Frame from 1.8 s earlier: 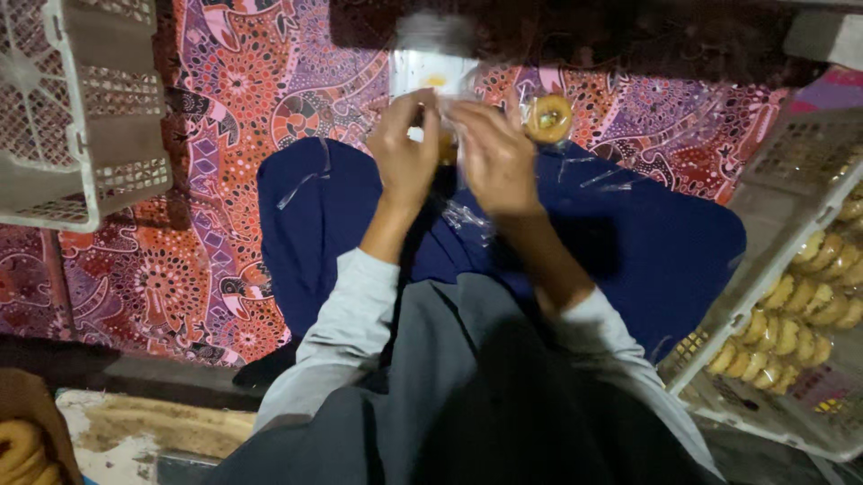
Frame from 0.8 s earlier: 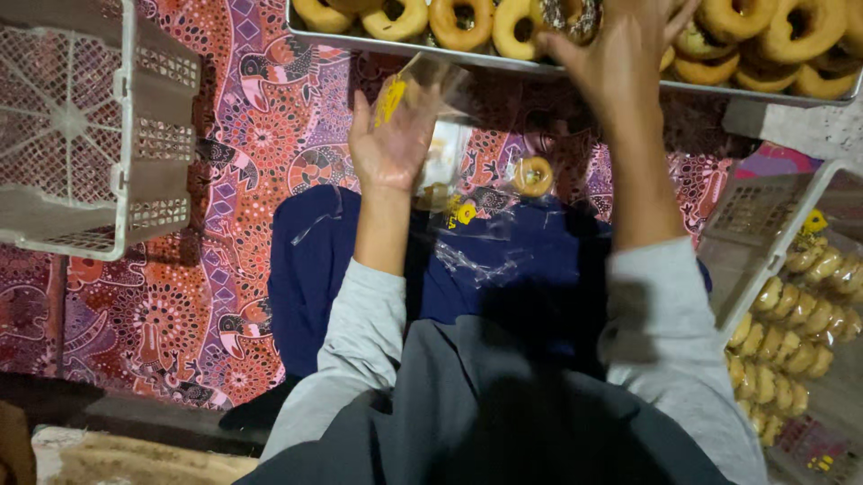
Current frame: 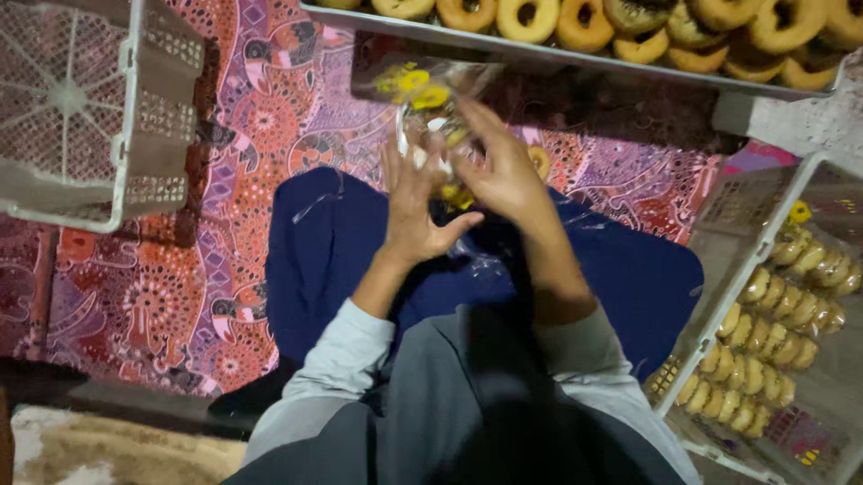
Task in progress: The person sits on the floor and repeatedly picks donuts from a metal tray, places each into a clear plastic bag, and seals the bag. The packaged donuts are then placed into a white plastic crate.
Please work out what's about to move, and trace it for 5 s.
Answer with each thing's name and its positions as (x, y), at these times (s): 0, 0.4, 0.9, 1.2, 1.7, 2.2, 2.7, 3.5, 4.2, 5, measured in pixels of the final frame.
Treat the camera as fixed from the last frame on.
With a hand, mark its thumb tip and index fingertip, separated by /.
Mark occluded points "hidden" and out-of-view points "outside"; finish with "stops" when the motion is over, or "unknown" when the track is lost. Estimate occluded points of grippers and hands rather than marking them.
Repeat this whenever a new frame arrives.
clear plastic bag with yellow logo: (434, 115) (353, 245) (355, 236) (337, 242) (344, 233) (449, 194) (543, 157) (828, 288) (753, 273) (753, 273)
donut with chocolate sprinkles: (445, 135) (355, 251) (360, 241) (339, 241) (347, 236) (448, 195) (541, 157) (826, 289) (754, 285) (754, 285)
clear plastic bag with yellow logo: (456, 197) (456, 197) (456, 197) (456, 197) (456, 197) hidden hidden (486, 169) (480, 176) (470, 134)
left hand: (472, 205)/(420, 140) (329, 221)/(338, 216) (335, 233)/(339, 221) (332, 239)/(304, 220) (315, 239)/(323, 240) (424, 202)/(420, 205) (541, 156)/(527, 148) (472, 173)/(456, 141) (484, 190)/(483, 184) (464, 175)/(463, 163)
right hand: (448, 150)/(454, 95) (361, 229)/(368, 218) (364, 197)/(356, 170) (361, 242)/(350, 218) (365, 203)/(368, 210) (462, 192)/(467, 177) (564, 153)/(568, 146) outside/(859, 271) (537, 200)/(541, 171) (457, 175)/(460, 142)

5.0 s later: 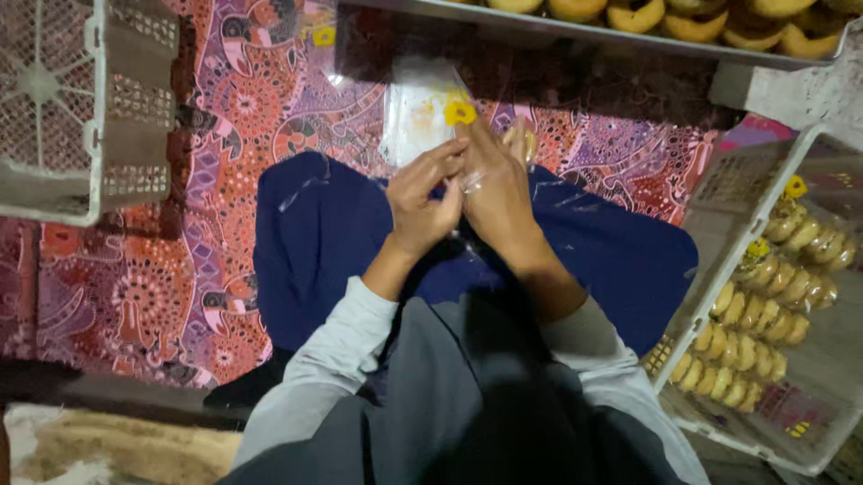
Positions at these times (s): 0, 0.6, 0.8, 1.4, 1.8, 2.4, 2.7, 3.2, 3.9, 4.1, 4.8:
clear plastic bag with yellow logo: (461, 132) (291, 99) (276, 100) (282, 85) (295, 151) (295, 248) (306, 236) (302, 251) (310, 254) (318, 260) (447, 154)
donut with chocolate sprinkles: hidden hidden outside (285, 102) (300, 162) (298, 266) (306, 250) (300, 256) (315, 267) (320, 270) (446, 154)
left hand: (457, 172)/(456, 159) (250, 96)/(264, 88) (237, 105)/(264, 89) (260, 107)/(292, 63) (344, 190)/(313, 163) (292, 229)/(294, 219) (295, 232)/(295, 219) (301, 231)/(301, 217) (268, 239)/(287, 228) (283, 242)/(294, 242) (376, 137)/(366, 122)
right hand: (450, 172)/(453, 138) outside outside (319, 137)/(319, 64) (347, 165)/(334, 120) (311, 240)/(305, 227) (330, 167)/(315, 146) (316, 197)/(299, 166) (347, 225)/(340, 223) (324, 223)/(328, 221) (464, 148)/(462, 137)

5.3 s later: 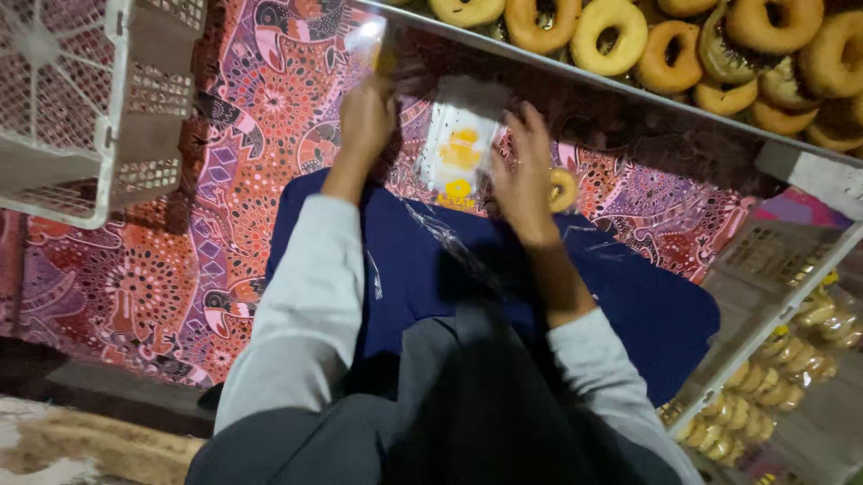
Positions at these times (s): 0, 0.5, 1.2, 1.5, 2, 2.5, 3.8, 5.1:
clear plastic bag with yellow logo: (375, 51) (412, 134) (317, 77) (316, 71) (362, 105) (352, 240) (359, 258) (482, 196)
donut with chocolate sprinkles: hidden hidden outside outside (380, 131) (354, 250) (355, 274) (482, 196)
left hand: (391, 98)/(389, 94) (381, 123)/(380, 118) (285, 54)/(284, 50) (260, 62)/(282, 53) (301, 87)/(353, 35) (341, 256)/(344, 244) (326, 271)/(331, 258) (448, 205)/(442, 197)
right hand: (492, 151)/(510, 113) (432, 157)/(438, 119) (410, 23)/outside outside (376, 163)/(400, 100) (375, 249)/(374, 219) (396, 209)/(393, 183) (495, 190)/(498, 178)

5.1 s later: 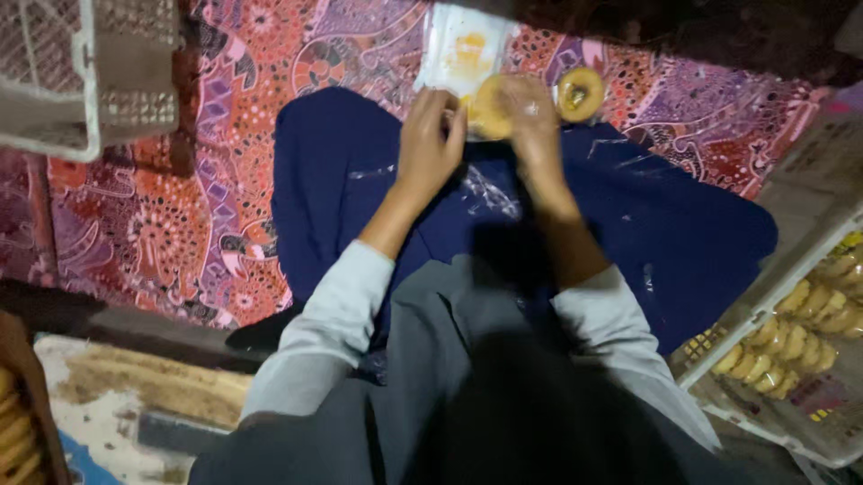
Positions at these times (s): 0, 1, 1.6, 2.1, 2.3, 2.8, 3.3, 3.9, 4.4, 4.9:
clear plastic bag with yellow logo: (494, 108) (584, 82) stops
donut with chocolate sprinkles: (494, 108) (584, 82) stops
clear plastic bag with yellow logo: hidden (471, 58) (478, 34) outside outside (444, 5) (347, 152) (365, 158) (374, 163) (364, 177)
donut with chocolate sprinkles: hidden hidden hidden hidden (551, 6) (445, 19) (338, 171) (361, 171) (377, 179) (366, 177)
left hand: (455, 114)/(449, 104) (437, 31)/outside (436, 12)/outside outside outside (493, 106)/(438, 24) (327, 136)/(340, 126) (343, 143)/(345, 126) (321, 144)/(341, 137) (331, 191)/(335, 203)
right hand: (507, 99)/(510, 86) (485, 68)/(490, 27) (491, 82)/(484, 63) unknown

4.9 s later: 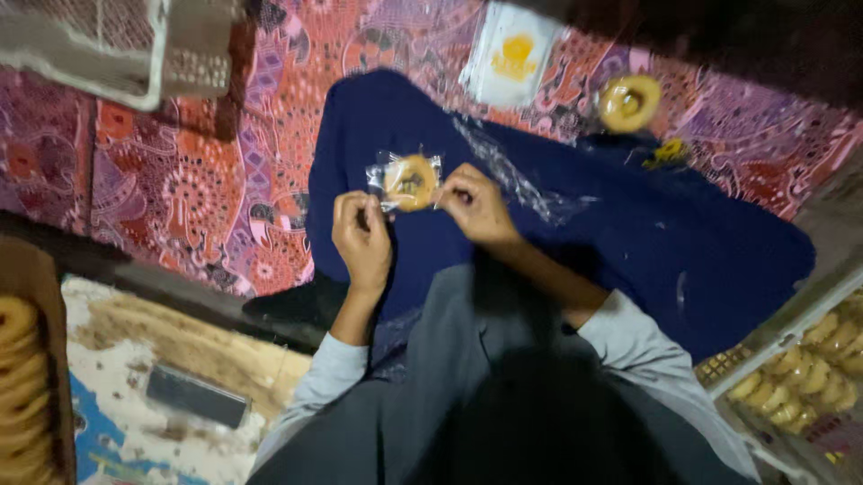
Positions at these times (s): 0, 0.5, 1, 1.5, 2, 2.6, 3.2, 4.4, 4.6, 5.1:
clear plastic bag with yellow logo: (406, 182) (417, 185) (523, 167) (575, 175) (557, 194) stops
donut with chocolate sprinkles: (409, 182) (417, 185) (522, 167) (576, 176) (557, 192) stops
clear plastic bag with yellow logo: (665, 154) (665, 154) (665, 154) (670, 134) (661, 170) (619, 165) (648, 71) (650, 70) (672, 72) (607, 45)
left hand: (373, 194)/(375, 205) (390, 203)/(387, 210) (486, 176)/(480, 180) (542, 175)/(537, 176) (625, 147)/(625, 104) (621, 98)/(621, 90) (631, 75)/(632, 39) (648, 94)/(657, 83) (638, 62)/(641, 53) outside
right hand: (438, 189)/(440, 193) (442, 132)/(442, 125) (547, 140)/(547, 132) (659, 144)/(705, 94) (650, 152)/(638, 143) (656, 109)/(687, 69) (674, 67)/(689, 35) (672, 88)/(711, 18) (682, 111)/(705, 71) (611, 91)/(609, 74)

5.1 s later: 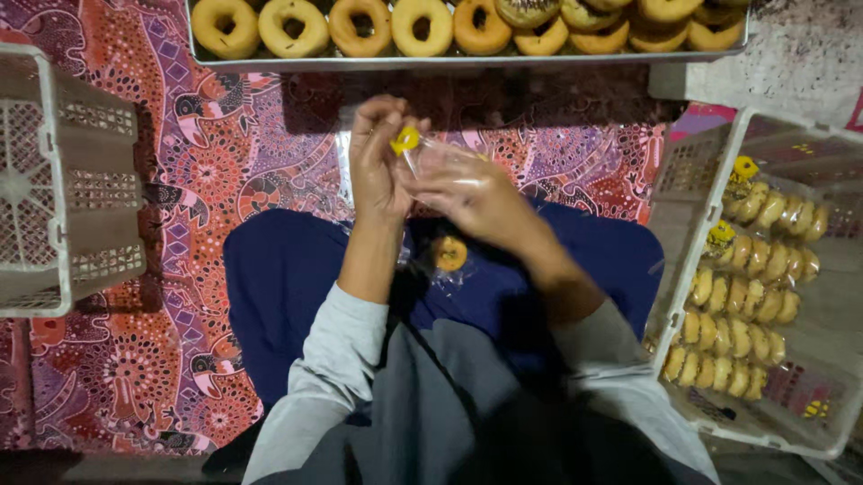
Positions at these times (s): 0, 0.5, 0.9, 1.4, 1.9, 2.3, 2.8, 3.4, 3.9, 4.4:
clear plastic bag with yellow logo: (425, 155) (384, 127) (400, 154) (406, 171) (371, 274) (324, 346) (331, 348) (322, 318) (280, 294) (459, 178)
donut with chocolate sprinkles: (527, 7) (525, 43) (418, 178) (417, 205) (373, 308) (307, 384) (320, 373) (318, 343) (271, 309) (455, 183)
left hand: (398, 117)/(377, 100) (360, 108)/(368, 108) (362, 125)/(334, 100) (448, 256)/(386, 223) (415, 325)/(397, 297) (288, 322)/(307, 312) (307, 333)/(312, 323) (256, 332)/(277, 308) (274, 333)/(283, 340) (419, 208)/(410, 202)
right hand: (442, 185)/(438, 172) (506, 83)/(549, 32) (430, 213)/(436, 157) (430, 218)/(436, 167) (407, 286)/(383, 239) (321, 360)/(321, 354) (324, 308)/(298, 288) (340, 310)/(323, 292) (324, 292)/(335, 293) (461, 176)/(463, 162)

